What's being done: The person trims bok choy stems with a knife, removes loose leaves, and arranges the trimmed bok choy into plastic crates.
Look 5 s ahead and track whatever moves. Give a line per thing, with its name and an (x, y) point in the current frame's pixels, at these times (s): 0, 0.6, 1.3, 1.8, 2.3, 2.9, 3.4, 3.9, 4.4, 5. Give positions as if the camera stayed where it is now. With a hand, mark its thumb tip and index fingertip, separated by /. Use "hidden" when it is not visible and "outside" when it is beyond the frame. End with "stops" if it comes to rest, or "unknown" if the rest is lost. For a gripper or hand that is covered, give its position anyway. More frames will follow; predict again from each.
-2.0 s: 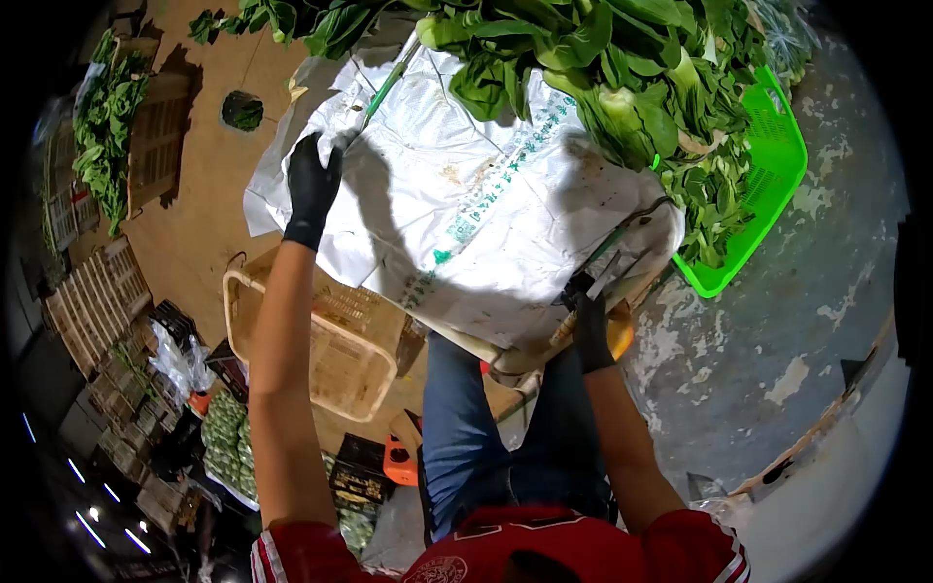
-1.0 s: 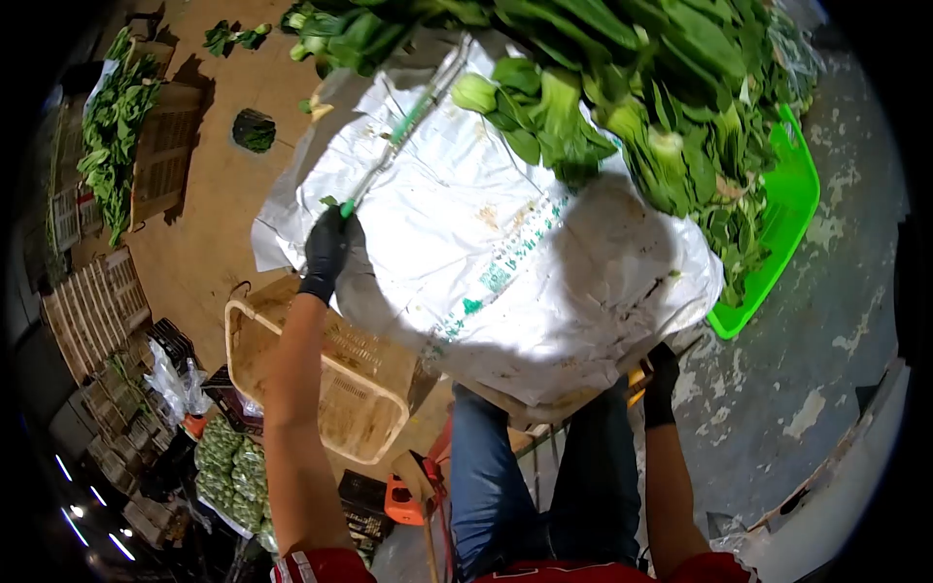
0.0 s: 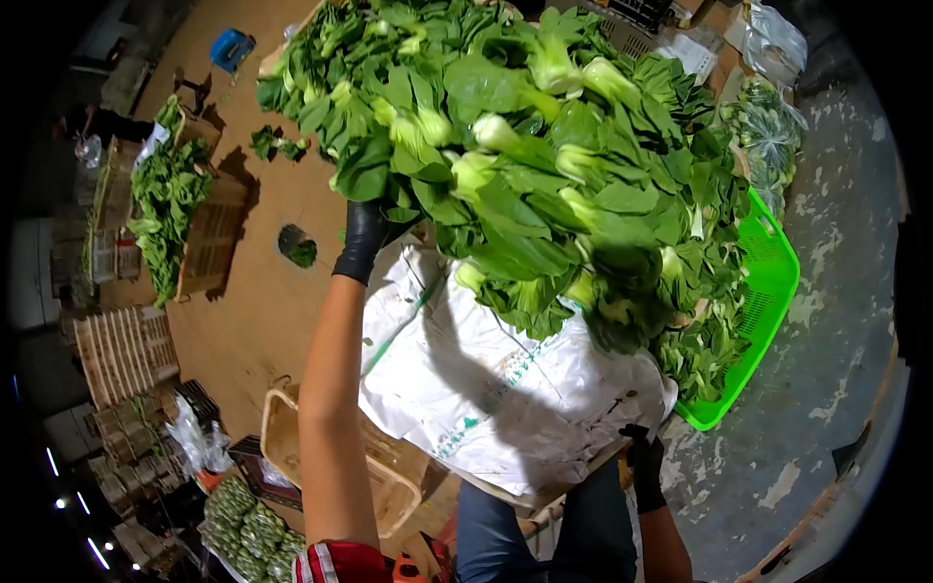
knife with wooden handle: (652, 430) (666, 426) (650, 433) (644, 441) (647, 446) (649, 454) (643, 451) (660, 450) (648, 451) (603, 429)
leafy bok choy: (367, 163) (367, 136) hidden hidden hidden hidden hidden hidden hidden hidden
small bok choy: hidden hidden (384, 161) (314, 129) hidden hidden hidden hidden hidden hidden
bok choy: (484, 284) (484, 284) (484, 284) (484, 284) (486, 278) (277, 93) hidden hidden hidden hidden
bok choy: (539, 306) (539, 306) (539, 306) (539, 306) (539, 306) (539, 306) (531, 307) (447, 294) hidden hidden
left hand: (391, 188)/(384, 167) (307, 2)/(290, 3) (365, 158)/(377, 161) (298, 121)/(307, 115) (470, 283)/(475, 265) (311, 124)/(277, 87) (515, 311)/(488, 296) (411, 276)/(424, 256) (385, 349)/(377, 337) (385, 353)/(379, 345)
right hand: (637, 433)/(629, 428) (646, 432)/(641, 426) (634, 444)/(628, 442) (636, 455)/(632, 451) (631, 455)/(627, 451) (633, 460)/(626, 454) (626, 461)/(623, 462) (643, 463)/(639, 459) (630, 462)/(628, 463) (587, 440)/(589, 435)

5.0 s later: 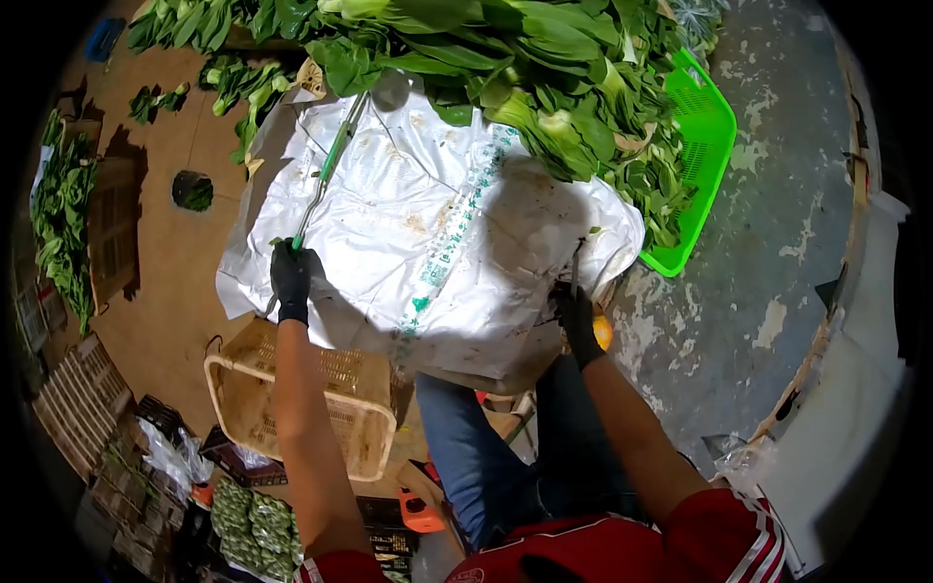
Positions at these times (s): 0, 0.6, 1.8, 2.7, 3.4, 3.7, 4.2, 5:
knife with wooden handle: (574, 277) (585, 265) (391, 37) outside (528, 35) (470, 52) (469, 21) (602, 118)
metal crate handle with green grip: (334, 153) (261, 130) (316, 163) stops
leafy bok choy: hidden hidden (325, 33) (273, 88) hidden hidden hidden hidden
bok choy: hidden hidden (373, 116) (373, 116) (373, 116) (387, 112) (328, 113) hidden
bok choy: hidden hidden (421, 59) (433, 35) (462, 23) stops
bok choy: hidden hidden (359, 64) (359, 64) (359, 64) (359, 64) (359, 64) (382, 54)
left hand: (302, 251)/(293, 243) (234, 235)/(229, 240) (308, 41)/(279, 50) (236, 86)/(230, 69) (343, 109)/(328, 107) (392, 109)/(372, 109) (317, 136)/(335, 124) (375, 67)/(364, 37)
right hand: (561, 292)/(560, 288) (568, 286)/(566, 280) (402, 64)/(405, 30) (465, 6)/outside (495, 55)/(487, 51) (449, 83)/(464, 73) (432, 53)/(441, 28) (579, 137)/(579, 151)

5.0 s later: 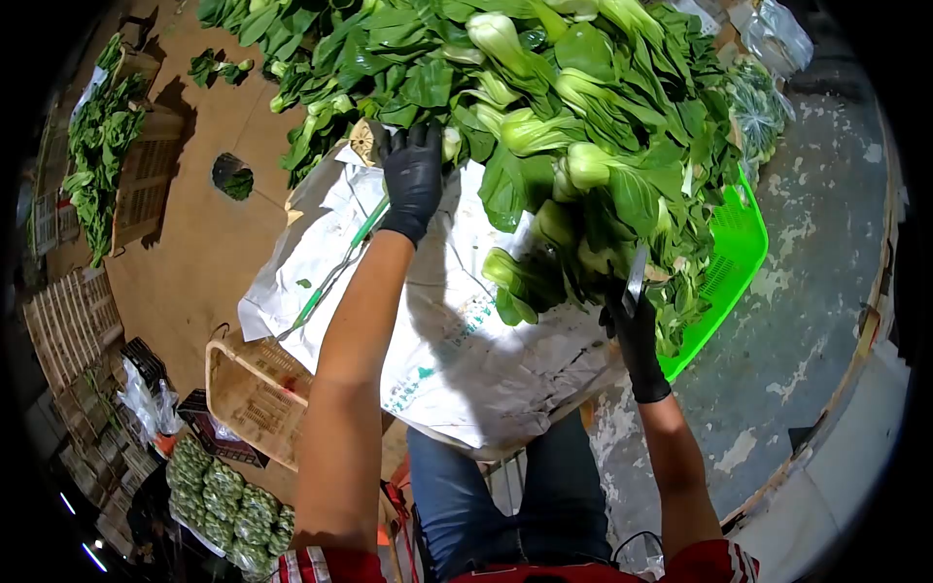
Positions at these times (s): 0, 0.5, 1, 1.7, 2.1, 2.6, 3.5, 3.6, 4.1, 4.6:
knife with wooden handle: (636, 277) (556, 234) (449, 122) (714, 333) (565, 337) (480, 98) (407, 108) (406, 86) (407, 16) hidden
metal crate handle with green grip: (364, 230) (364, 230) (364, 230) (364, 230) (378, 222) (375, 227) (361, 234) (361, 233) (281, 163) (278, 164)
bok choy: (449, 143) (421, 176) hidden hidden hidden hidden hidden hidden hidden hidden
bok choy: (518, 281) (518, 281) (518, 281) (518, 281) (518, 281) (435, 178) hidden hidden hidden hidden
loose green leaves: hidden hidden (432, 102) (655, 349) hidden hidden hidden hidden hidden hidden
left hand: (439, 157)/(436, 121) (414, 196)/(383, 163) (278, 156)/(288, 139) (436, 202)/(430, 187) (348, 286)/(342, 272) (338, 291)/(332, 281) (338, 295)/(324, 280) (335, 289)/(325, 281) (252, 218)/(248, 214) (252, 224)/(238, 213)
right hand: (608, 292)/(604, 301) (535, 255)/(530, 242) (433, 141)/(454, 128) (684, 353)/(679, 336) (570, 348)/(573, 318) (443, 169)/(459, 117) (429, 105)/(404, 98) (425, 96)/(403, 80) (408, 52)/(402, 44) outside

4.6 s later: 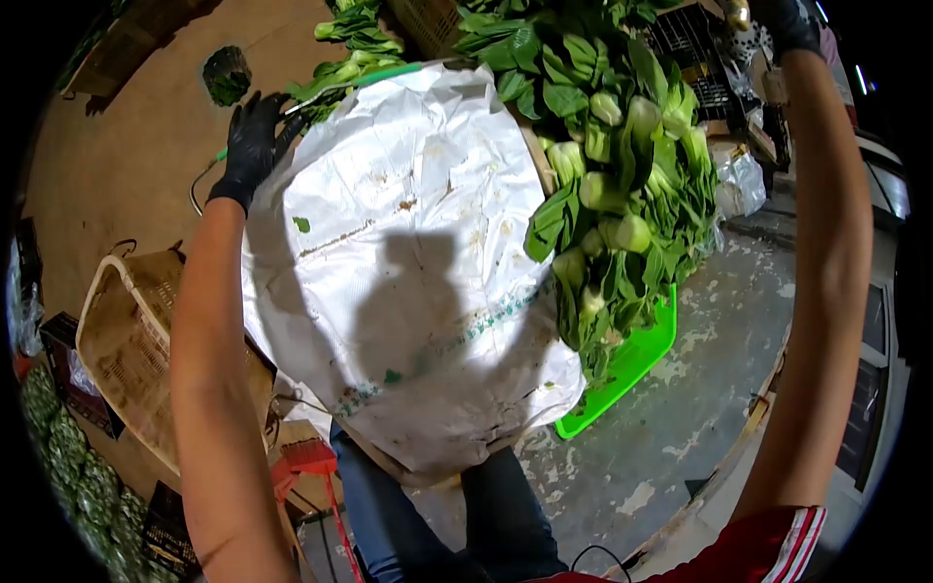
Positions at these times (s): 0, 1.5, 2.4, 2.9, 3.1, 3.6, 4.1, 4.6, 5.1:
knife with wooden handle: (738, 15) hidden hidden hidden hidden hidden hidden (577, 481) (590, 507)
white and brown paper sack: (415, 270) (469, 434) (631, 455) (635, 476) (604, 504) (477, 492) (372, 543) (138, 454) (184, 390)
metal crate handle with green grip: (382, 76) (269, 125) stops
large bok choy: hidden (362, 361) (362, 361) (362, 361) (362, 361) (362, 361) (362, 361) (362, 361) (388, 397)
left hand: (295, 118)/(284, 95) (480, 538)/(468, 521) (554, 503)/(559, 485) (587, 470)/(584, 451) (527, 540)/(519, 524) (511, 520)/(497, 499) outside/(322, 567) (174, 515)/(153, 502) (348, 417)/(347, 399)
right hand: (714, 38)/(699, 24) (521, 492)/(517, 475) (698, 492)/(698, 477) (666, 544)/(666, 534) (659, 559)/(657, 549) (651, 472)/(649, 466) (595, 451)/(584, 454) (567, 503)/(560, 493) (579, 523)/(573, 519)

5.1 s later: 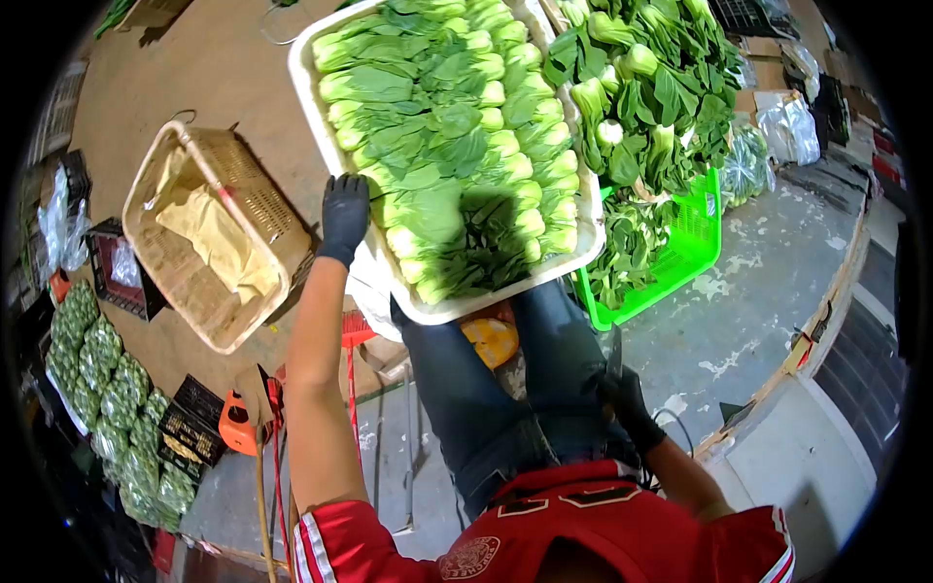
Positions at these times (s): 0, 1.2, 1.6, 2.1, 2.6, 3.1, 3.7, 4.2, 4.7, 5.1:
knife with wooden handle: (614, 357) (701, 299) (698, 284) (728, 286) (706, 273) (654, 278) (694, 278) (693, 311) (704, 309) (698, 291)
large bok choy: (408, 207) (658, 278) (677, 290) (656, 248) hidden hidden hidden hidden hidden hidden
large bok choy: (426, 240) (426, 240) (426, 240) (426, 240) (426, 240) (427, 210) (696, 273) (732, 305) (704, 303) outside
left hand: (361, 202)/(363, 182) (691, 299)/(695, 256) (709, 311)/(712, 277) (702, 264)/(705, 227) (494, 30)/(484, 12) (395, 224)/(393, 190) (693, 302)/(686, 243) (713, 323)/(722, 281) (706, 319)/(701, 295) outside
right hand: (599, 375)/(593, 373) (705, 304)/(711, 301) (689, 302)/(692, 299) (715, 301)/(721, 286) (691, 284)/(704, 278) (646, 296)/(646, 287) (682, 300)/(690, 274) (695, 311)/(698, 313) (704, 317)/(709, 293) (689, 305)/(695, 298)

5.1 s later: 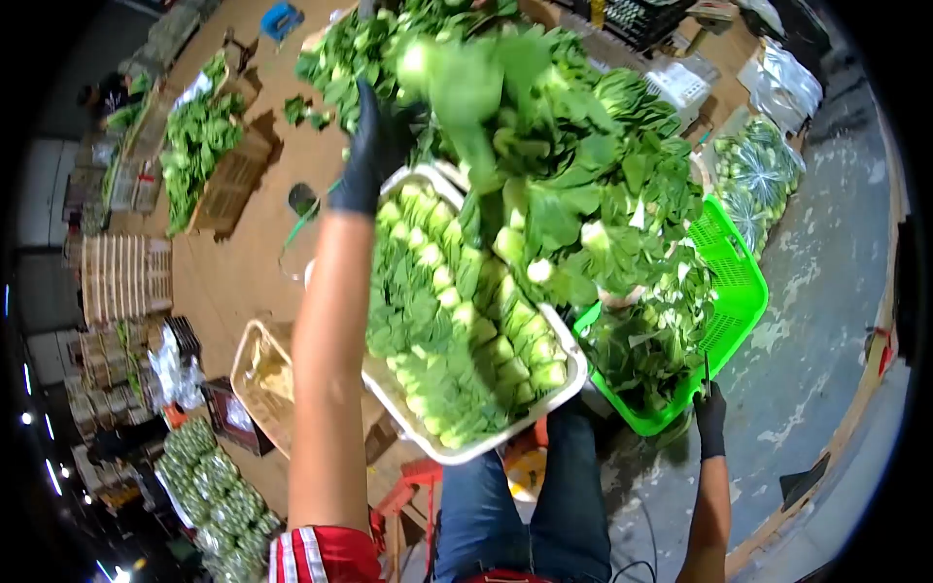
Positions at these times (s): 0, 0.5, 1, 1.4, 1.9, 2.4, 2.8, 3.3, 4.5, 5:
knife with wooden handle: (706, 375) (654, 361) (463, 417) (598, 415) (698, 394) (616, 358) (706, 360) (661, 360) (636, 411) hidden
large bok choy: hidden (435, 398) (431, 412) (564, 411) (647, 422) (576, 437) (380, 87) hidden hidden hidden
large bok choy: (464, 423) (464, 423) (464, 423) (464, 423) (464, 423) (464, 423) (464, 423) (456, 418) (573, 402) (591, 378)
loose bok choy leaf: hidden hidden hidden hidden hidden hidden hidden hidden (596, 444) (661, 478)
left hand: (370, 95)/(418, 102) (412, 408)/(407, 391) (426, 437)/(404, 398) (579, 438)/(568, 390) (651, 431)/(662, 386) (589, 455)/(608, 419) (342, 94)/(359, 80) (429, 423)/(426, 407) (585, 398)/(573, 369) (608, 391)/(593, 353)
right hand: (697, 394)/(705, 383) (644, 378)/(648, 371) (476, 433)/(466, 403) (599, 432)/(607, 409) (690, 403)/(694, 404) (617, 408)/(619, 387) (691, 381)/(695, 380) (655, 384)/(658, 367) (618, 425)/(626, 408) (659, 470)/(664, 453)

